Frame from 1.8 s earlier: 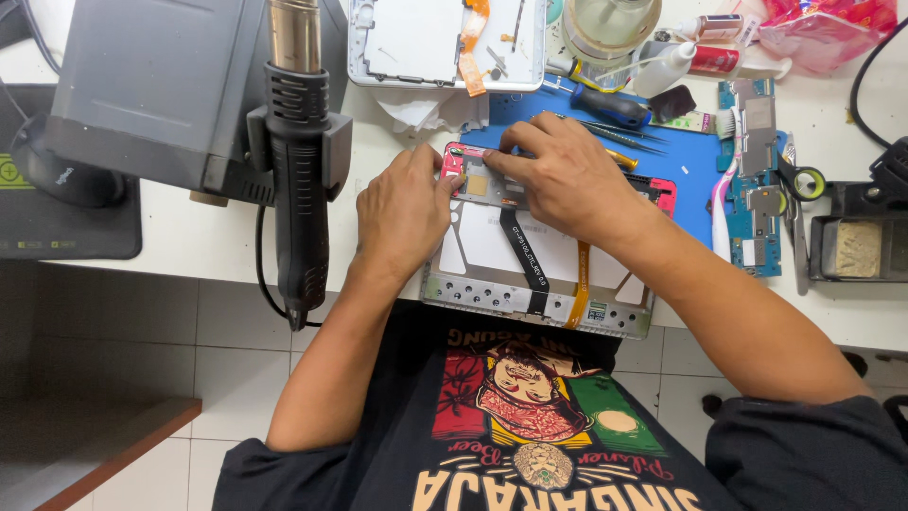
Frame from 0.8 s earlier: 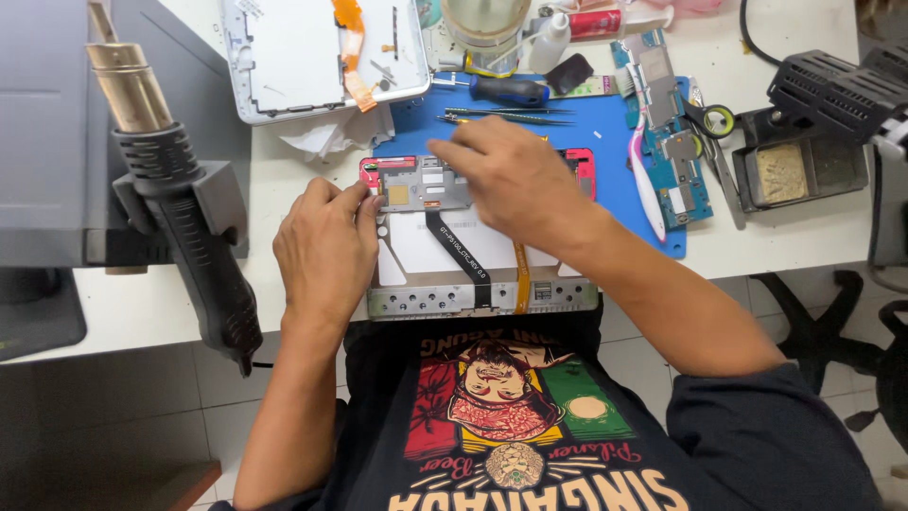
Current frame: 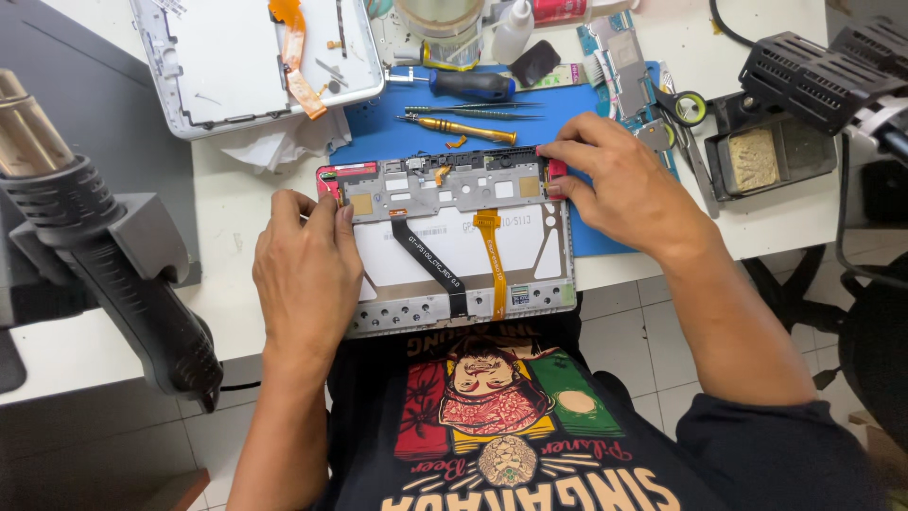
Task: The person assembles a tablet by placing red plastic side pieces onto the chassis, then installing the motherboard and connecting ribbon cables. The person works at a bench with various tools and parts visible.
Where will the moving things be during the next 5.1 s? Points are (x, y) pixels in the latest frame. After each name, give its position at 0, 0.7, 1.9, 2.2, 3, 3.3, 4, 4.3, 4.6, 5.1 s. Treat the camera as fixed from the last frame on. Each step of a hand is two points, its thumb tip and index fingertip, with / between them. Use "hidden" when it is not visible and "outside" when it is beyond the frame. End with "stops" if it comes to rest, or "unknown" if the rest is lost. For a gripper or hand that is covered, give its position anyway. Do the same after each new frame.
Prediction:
tablet chassis with ribbon cables: (454, 241) (450, 243) (453, 243) (453, 245) (441, 259) (445, 259) stops
red plastic side piece: (555, 173) (557, 173) (558, 171) (557, 171) (555, 191) (565, 174) (580, 191) (582, 193) (588, 182) (590, 180)
left hand: (342, 208)/(335, 203) (361, 231)/(333, 202) (365, 224)/(316, 195) (420, 214)/(398, 167) (515, 198)/(494, 163) (525, 194)/(497, 168) (546, 201)/(509, 180) (545, 203)/(507, 182) (550, 201)/(513, 181) (551, 202)/(514, 179)
right hand: (547, 182)/(546, 158) (553, 203)/(551, 152) (546, 213)/(549, 145) (539, 222)/(548, 146) (531, 250)/(546, 165) (554, 188)/(553, 150) (569, 159)/(558, 165) (571, 157)/(560, 162) (583, 155)/(574, 149) (585, 168)/(573, 159)

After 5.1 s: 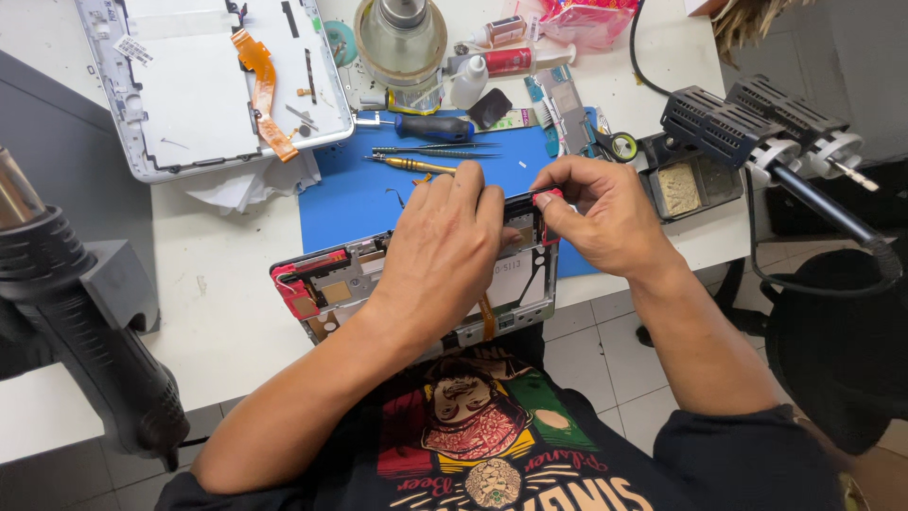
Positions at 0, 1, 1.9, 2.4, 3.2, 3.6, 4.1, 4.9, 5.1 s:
red plastic side piece: (548, 210) (541, 205) (524, 183) (522, 176) (527, 161) (522, 158) (520, 158) (515, 171) (513, 171)
left hand: (516, 230)/(481, 212) (505, 223)/(475, 202) (488, 202)/(459, 177) (489, 197)/(460, 178) (482, 195)/(453, 174) stops
right hand: (543, 200)/(532, 191) (536, 205)/(520, 178) (520, 216)/(530, 161) (523, 200)/(529, 158) (545, 191)/(537, 162) (544, 183)/(534, 159) (531, 196)/(529, 165) (510, 195)/(521, 172) (512, 193)/(521, 168)

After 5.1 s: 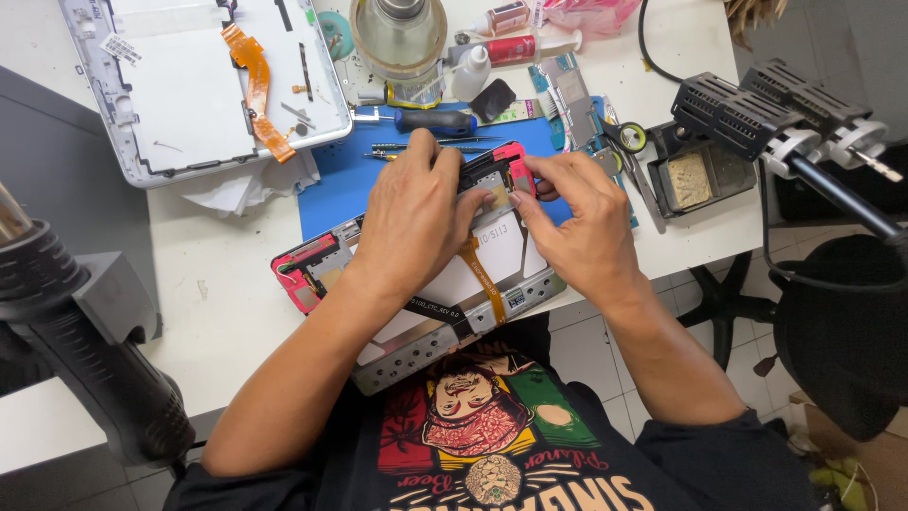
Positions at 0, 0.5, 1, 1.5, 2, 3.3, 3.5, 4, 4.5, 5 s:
left hand: (485, 193)/(454, 168) (485, 194)/(455, 169) (485, 194)/(456, 170) (482, 194)/(455, 166) (497, 150)/(489, 153) (499, 143)/(495, 151) (486, 135)/(487, 157) (488, 149)/(485, 162) (487, 155)/(485, 161) (444, 212)/(430, 189)
right hand: (515, 188)/(524, 163) (519, 194)/(524, 159) (520, 194)/(521, 160) (518, 193)/(522, 162) (508, 170)/(505, 150) (500, 156)/(489, 160) (504, 153)/(497, 156) (504, 154)/(496, 161) (501, 141)/(495, 145) (511, 154)/(508, 157)

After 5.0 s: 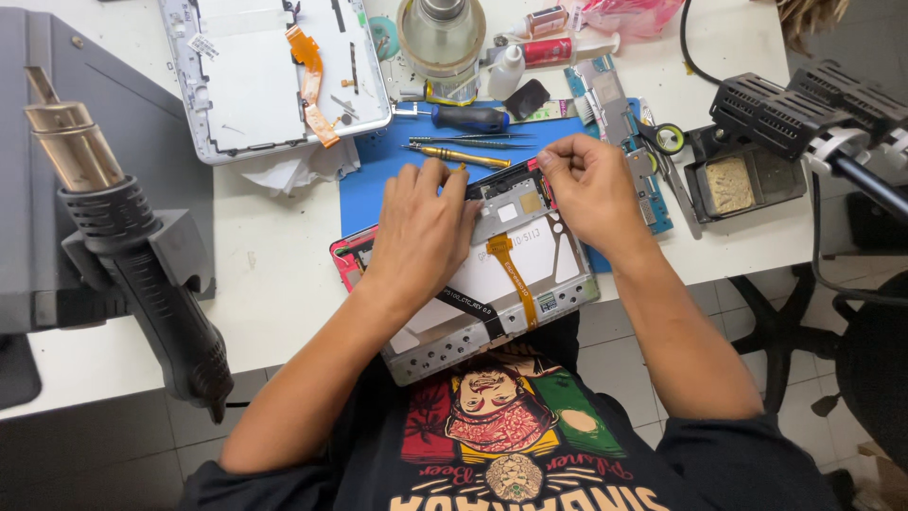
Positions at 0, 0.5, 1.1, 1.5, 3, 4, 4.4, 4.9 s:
left hand: (474, 205)/(461, 183) (452, 213)/(446, 194) (441, 227)/(437, 180) (430, 228)/(432, 161) (442, 234)/(451, 204) (444, 232)/(454, 214) stops
right hand: (543, 154)/(540, 158) (544, 162)/(552, 166) (543, 162)/(553, 167) (545, 162)/(561, 158) (480, 204)/(474, 204) (474, 217)/(469, 213) (469, 221)/(470, 217) (461, 226)/(466, 222)

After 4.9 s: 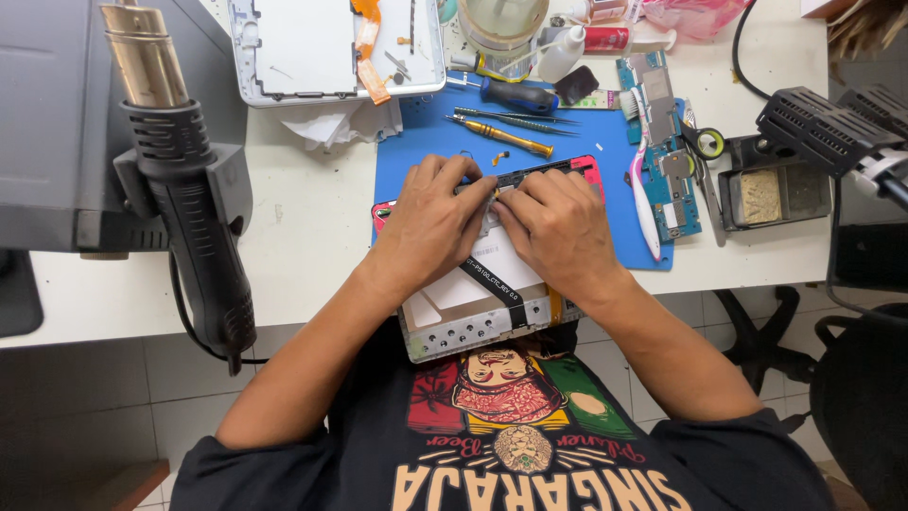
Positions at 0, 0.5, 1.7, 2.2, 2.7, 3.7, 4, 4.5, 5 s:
tablet chassis with ribbon cables: (497, 260) (496, 260) (499, 258) (499, 257) (503, 257) (503, 241) stops
left hand: (482, 204)/(493, 187) (482, 204)/(488, 176) (431, 185)/(456, 141) (432, 192)/(453, 151) (407, 198)/(404, 151) (465, 162)/(457, 163) (491, 154)/(481, 164) (503, 143)/(497, 161) (493, 146)/(490, 149)
right hand: (499, 201)/(504, 198) (503, 199)/(504, 182) (524, 187)/(517, 179) (538, 186)/(526, 168) (551, 184)/(534, 169) (558, 178)/(554, 161) stops

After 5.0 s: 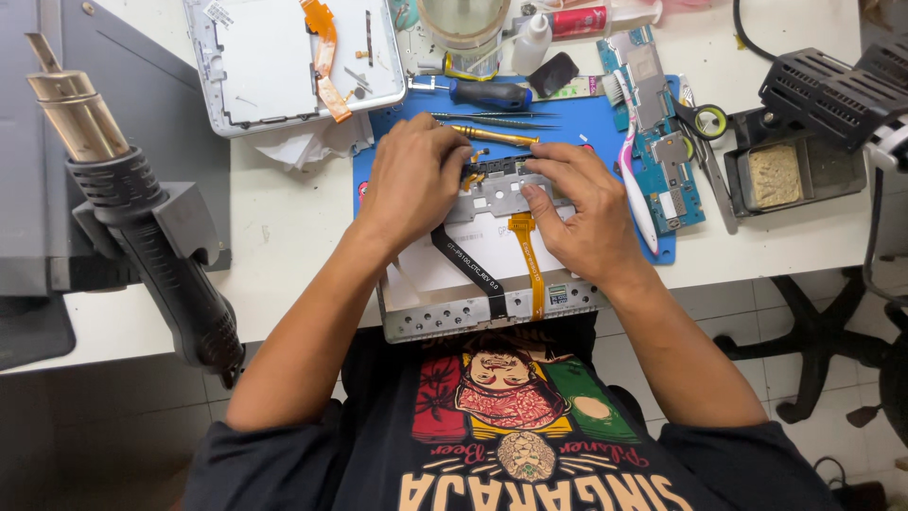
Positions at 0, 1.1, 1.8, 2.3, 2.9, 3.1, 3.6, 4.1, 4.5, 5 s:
pink and white toothbrush: (626, 159) (626, 159) (626, 159) (626, 159) (626, 159) (626, 159) (626, 159) (626, 159) (626, 159) (630, 137)
left hand: (465, 151)/(466, 153) (468, 167)/(466, 167) (470, 171)/(467, 169) (471, 163)/(466, 162) (466, 164)/(465, 168) (466, 170)/(466, 171) (460, 182)/(466, 175) (448, 174)/(463, 158) (487, 206)/(502, 184) (509, 219)/(522, 198)
right hand: (527, 183)/(523, 165) (526, 181)/(522, 164) (525, 183)/(521, 165) (523, 186)/(521, 165) (524, 186)/(521, 166) (524, 185)/(521, 165) (524, 186)/(522, 165) (526, 183)/(519, 161) (527, 194)/(516, 167) (631, 148)/(639, 126)

